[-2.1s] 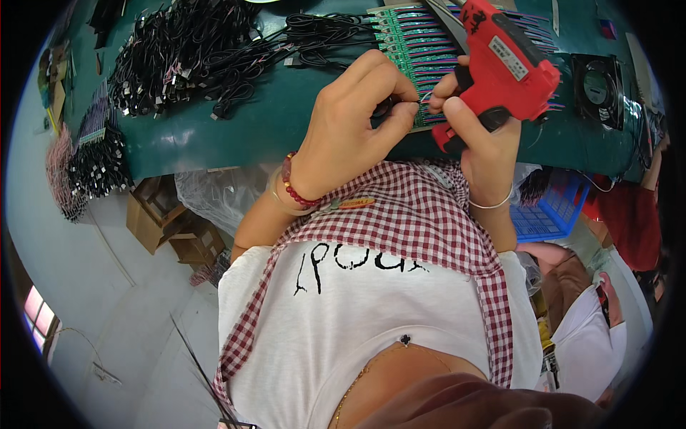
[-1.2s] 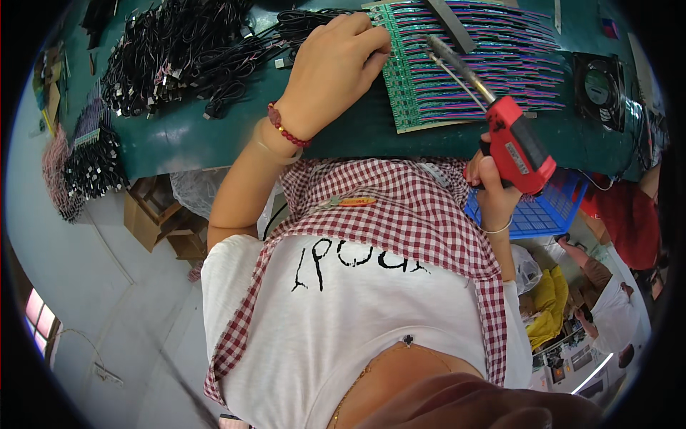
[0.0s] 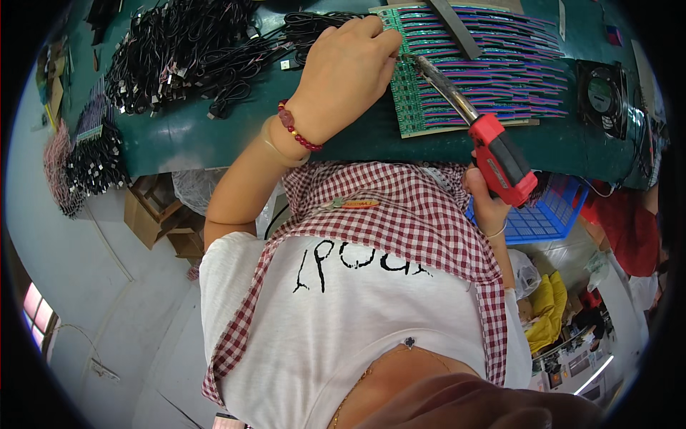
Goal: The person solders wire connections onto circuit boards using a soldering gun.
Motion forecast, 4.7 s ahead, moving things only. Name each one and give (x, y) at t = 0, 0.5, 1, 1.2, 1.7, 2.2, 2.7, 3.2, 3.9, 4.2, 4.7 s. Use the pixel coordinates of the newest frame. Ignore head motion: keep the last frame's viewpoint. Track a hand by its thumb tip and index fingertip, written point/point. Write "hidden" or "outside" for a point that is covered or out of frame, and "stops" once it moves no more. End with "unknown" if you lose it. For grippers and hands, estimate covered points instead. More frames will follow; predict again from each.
red soldering gun: (498, 157) (580, 196) (613, 187) (622, 227) (500, 160) (505, 164) (503, 167) (523, 163) (546, 154) (548, 148) (519, 100)
black USB cable: (300, 58) (309, 51) (292, 57) (300, 52) (301, 58) (303, 57) (304, 57) (313, 57) (328, 57) (328, 57) hidden
black USB cable: hidden hidden hidden hidden hidden hidden hidden hidden hidden (236, 68) (335, 97)
left hand: (392, 55)/(387, 51) (398, 53)/(395, 50) (376, 57)/(373, 54) (390, 53)/(387, 48) (391, 54)/(386, 51) (393, 53)/(387, 50) (394, 53)/(389, 50) (370, 61)/(370, 46) (261, 74)/(250, 56) (246, 61)/(237, 62) (358, 89)/(356, 84)
right hand: (471, 170)/(479, 150) (557, 194)/(558, 159) (605, 171)/(603, 169) (611, 203)/(619, 195) (471, 176)/(475, 159) (473, 177)/(479, 154) (469, 178)/(479, 154) (491, 171)/(496, 142) (517, 160)/(517, 133) (516, 156)/(515, 127) (463, 122)/(480, 82)

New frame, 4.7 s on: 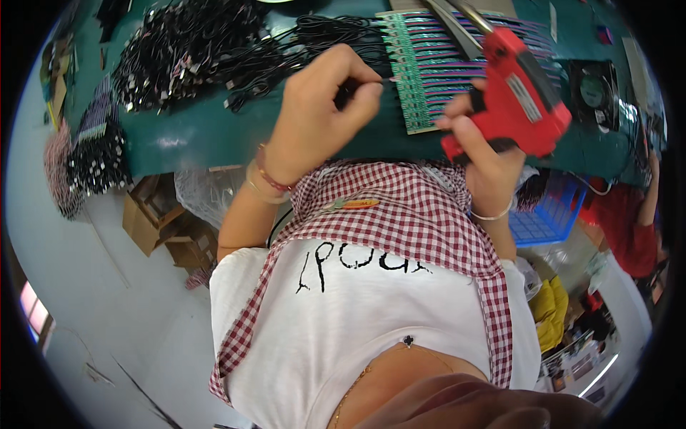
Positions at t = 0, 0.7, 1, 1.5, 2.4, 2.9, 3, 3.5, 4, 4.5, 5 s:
red soldering gun: (514, 94) (488, 84) (491, 81) (517, 89) (519, 99) (517, 157) (509, 160) (496, 164) (502, 165) (503, 170) (498, 172)
black USB cable: (345, 93) (396, 112) (399, 114) (398, 118) (383, 99) (315, 91) (315, 91) (315, 91) (317, 95) (315, 94) (316, 88)
left hand: (367, 86)/(365, 81) (421, 109)/(416, 106) (423, 113)/(420, 110) (432, 119)/(427, 115) (406, 91)/(408, 78) (400, 71)/(398, 66) stops
right hand: (464, 116)/(479, 79) (440, 116)/(446, 102) (448, 110)/(455, 92) (461, 112)/(468, 85) (462, 115)/(476, 92) (486, 171)/(493, 148) (482, 176)/(489, 155) (468, 177)/(475, 163) (472, 179)/(480, 156) (471, 183)/(478, 166) (464, 185)/(472, 169)

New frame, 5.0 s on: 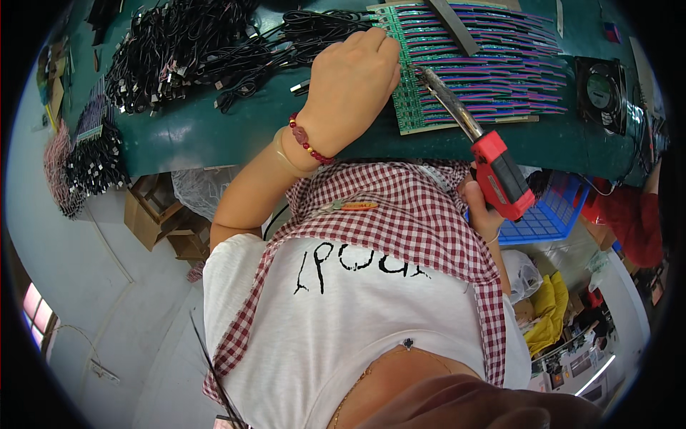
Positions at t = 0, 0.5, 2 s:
red soldering gun: (498, 172) (507, 173) (494, 96)
left hand: (391, 63)/(388, 60) (392, 63)/(389, 60) (408, 118)/(407, 112)
right hand: (462, 184)/(471, 167) (473, 182)/(483, 159) (440, 119)/(442, 106)

